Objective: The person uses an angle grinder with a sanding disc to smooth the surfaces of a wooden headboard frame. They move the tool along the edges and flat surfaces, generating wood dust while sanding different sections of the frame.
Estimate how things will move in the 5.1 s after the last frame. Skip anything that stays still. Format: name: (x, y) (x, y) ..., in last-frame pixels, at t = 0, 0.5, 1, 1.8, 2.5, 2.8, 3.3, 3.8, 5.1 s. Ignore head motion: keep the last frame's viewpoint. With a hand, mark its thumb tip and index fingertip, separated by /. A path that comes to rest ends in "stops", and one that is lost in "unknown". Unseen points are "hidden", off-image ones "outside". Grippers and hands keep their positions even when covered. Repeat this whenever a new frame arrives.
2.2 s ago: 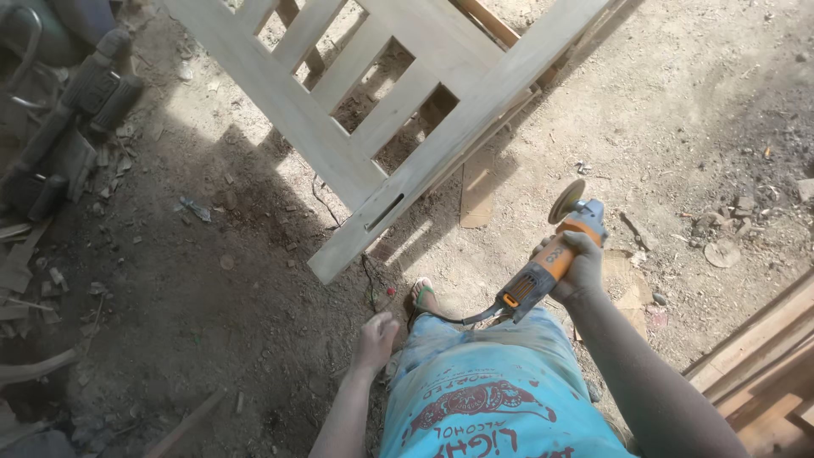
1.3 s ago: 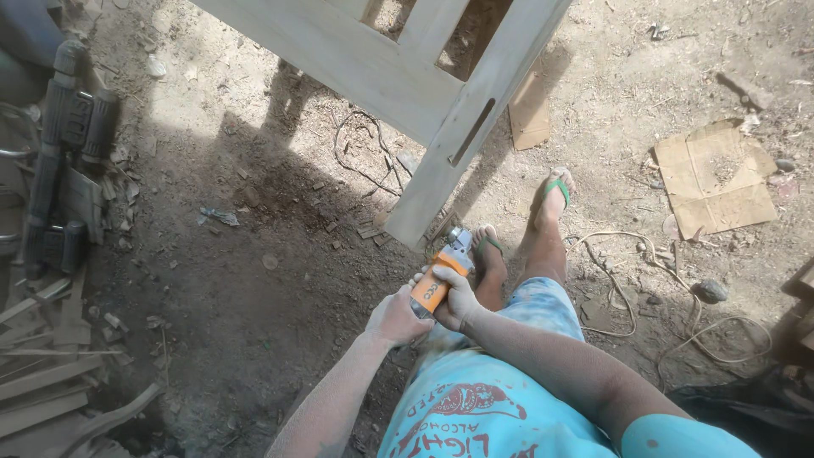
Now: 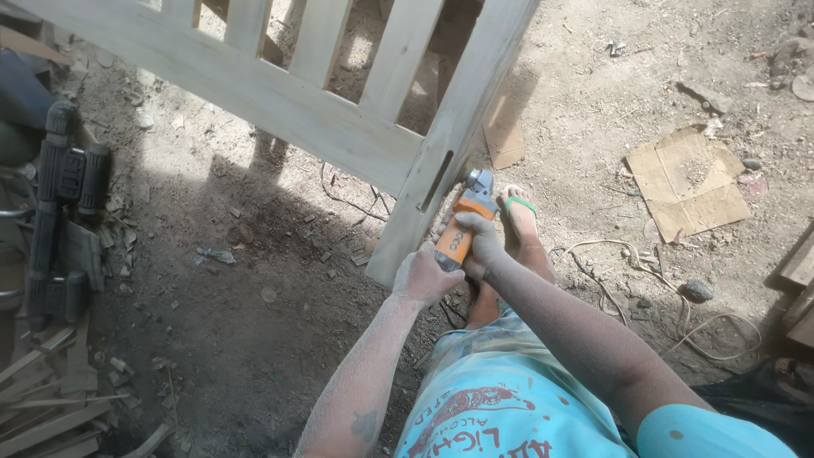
orange and grey angle grinder: (463, 226) (420, 296) (411, 317) (415, 307) (414, 319) (414, 317) (411, 322) (409, 321) (428, 282)
left hand: (462, 275)/(438, 257) (419, 346)/(396, 325) (411, 363)/(391, 345) (415, 351)/(395, 333) (417, 362)/(400, 342) (416, 356)/(397, 340) (413, 364)/(394, 346) (409, 366)/(391, 348) (424, 326)/(407, 307)
right hand: (460, 216)/(451, 216) (418, 292)/(410, 290) (407, 311)/(400, 309) (412, 293)/(407, 292) (410, 300)/(404, 300) (409, 306)/(403, 306) (403, 313)/(398, 312) (404, 314)/(399, 313) (421, 274)/(417, 274)

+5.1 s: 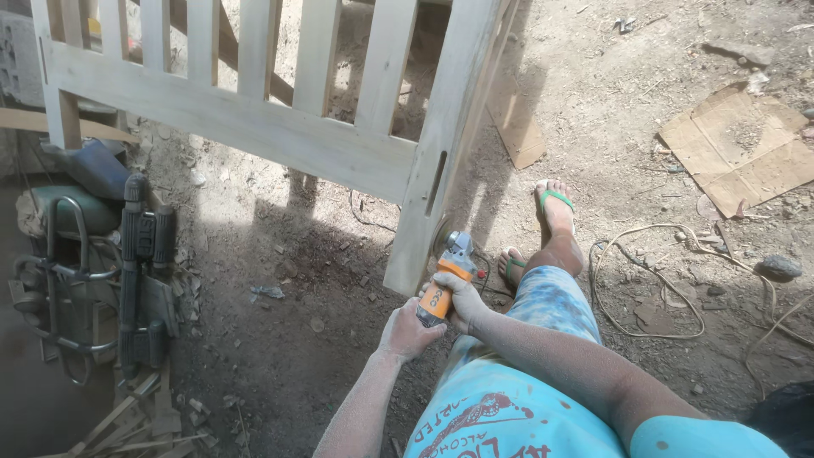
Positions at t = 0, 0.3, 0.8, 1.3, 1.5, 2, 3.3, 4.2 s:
orange and grey angle grinder: (445, 281) (459, 235) (484, 162) (452, 273) (442, 290) (471, 195) (484, 172) (462, 234)
left hand: (444, 325)/(426, 309) (462, 280)/(442, 267) (490, 210)/(464, 198) (455, 310)/(431, 297) (448, 328)/(427, 312) (475, 239)/(451, 226) (491, 210)/(464, 200) (473, 277)/(446, 269)
right hand: (437, 275)/(434, 276) (453, 225)/(449, 226) (474, 169)/(468, 172) (444, 260)/(439, 264) (437, 280)/(433, 283) (464, 196)/(461, 197) (476, 164)/(472, 166) (454, 225)/(447, 233)

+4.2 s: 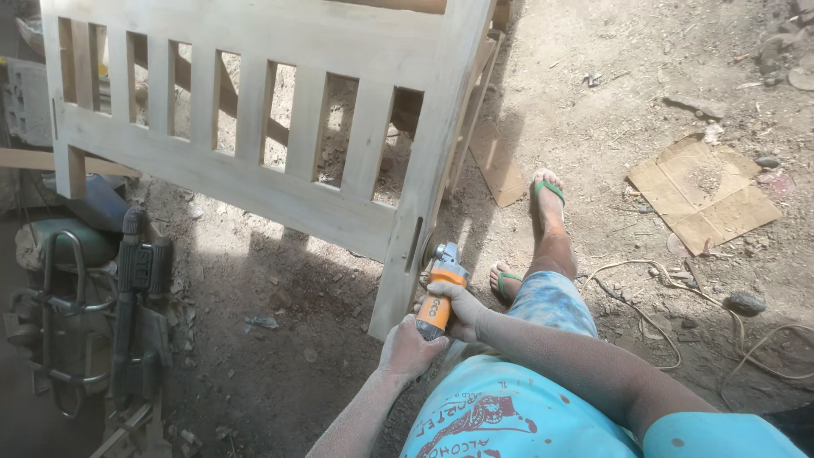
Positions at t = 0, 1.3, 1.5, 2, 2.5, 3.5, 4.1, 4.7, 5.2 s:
orange and grey angle grinder: (439, 294) (466, 229) (448, 285) (424, 380) (421, 356) (487, 148) (438, 309) (415, 396) (424, 328)
left hand: (446, 338)/(423, 327) (477, 271)/(476, 277) (455, 321)/(453, 324) (431, 416)/(432, 417) (424, 400)/(422, 400) (493, 183)/(487, 193) (444, 347)/(443, 351) (419, 441)/(420, 440) (425, 366)/(423, 366)
right hand: (433, 284)/(427, 289) (460, 211)/(455, 220) (444, 258)/(439, 262) (418, 350)/(412, 360) (420, 336)/(414, 343) (481, 129)/(474, 140) (435, 283)/(430, 289) (410, 375)/(406, 386) (424, 301)/(418, 309)

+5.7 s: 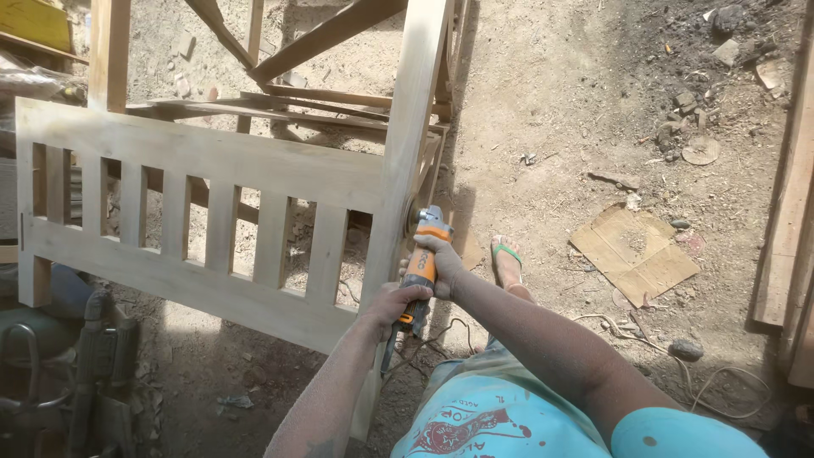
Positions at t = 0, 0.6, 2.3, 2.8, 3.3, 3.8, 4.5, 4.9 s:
orange and grey angle grinder: (424, 258) (438, 200) (423, 448) (396, 439) (394, 412) (405, 351) (423, 256) (440, 149)
left hand: (428, 290)/(426, 295) (447, 227)/(444, 238) (354, 300)/(340, 276) unknown
right hand: (419, 231)/(415, 241) (433, 179)/(429, 188) (411, 449)/(414, 433) outside/(389, 424) (384, 428)/(387, 396) (392, 368)/(397, 337) (410, 265)/(412, 241) (425, 179)/(429, 157)

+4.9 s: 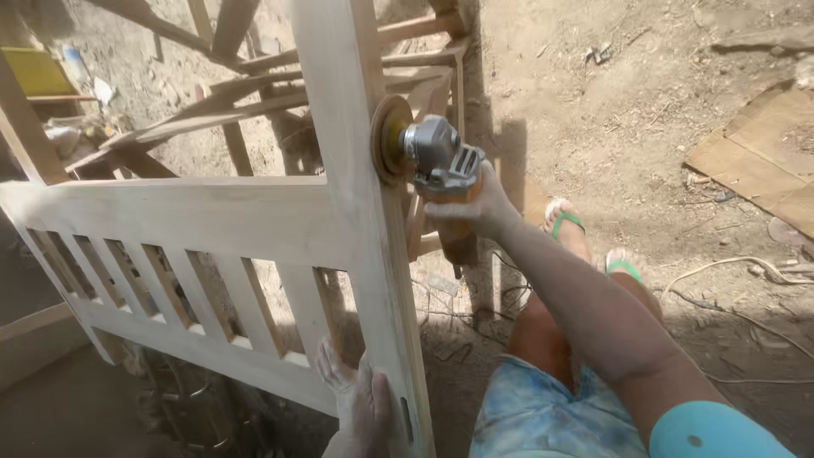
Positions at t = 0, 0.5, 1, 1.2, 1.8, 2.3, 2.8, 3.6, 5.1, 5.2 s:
orange and grey angle grinder: (446, 179) (444, 58) (437, 28) (447, 92) (459, 284) (457, 249) (446, 92) (441, 35) (442, 22) outside
left hand: (381, 377)/(371, 347) (321, 182)/(309, 155) (321, 174)/(328, 161) (321, 176)/(325, 161) (321, 186)/(325, 165) (322, 182)/(325, 165) (323, 176)/(327, 162) stops
right hand: (434, 240)/(435, 193) (423, 80)/(424, 46) (422, 52)/(420, 15) (426, 131)/(427, 96) (446, 323)/(443, 277) (442, 284)/(437, 244) (428, 123)/(428, 77) (425, 68)/(421, 19) (424, 57)/(428, 10) (418, 14)/outside

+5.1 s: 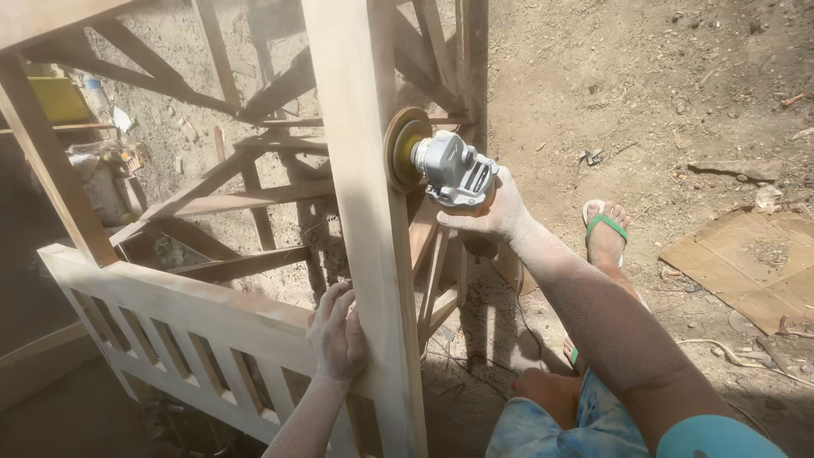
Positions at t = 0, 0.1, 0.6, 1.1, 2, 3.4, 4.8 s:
orange and grey angle grinder: (460, 183) (462, 150) (461, 25) outside outside (446, 30) outside
left hand: (354, 308)/(357, 287) (354, 308)/(355, 286) (356, 303)/(356, 280) outside outside outside outside
right hand: (443, 216)/(449, 166) (441, 193)/(446, 139) (435, 61)/(441, 4) outside outside (433, 61)/(419, 25) outside

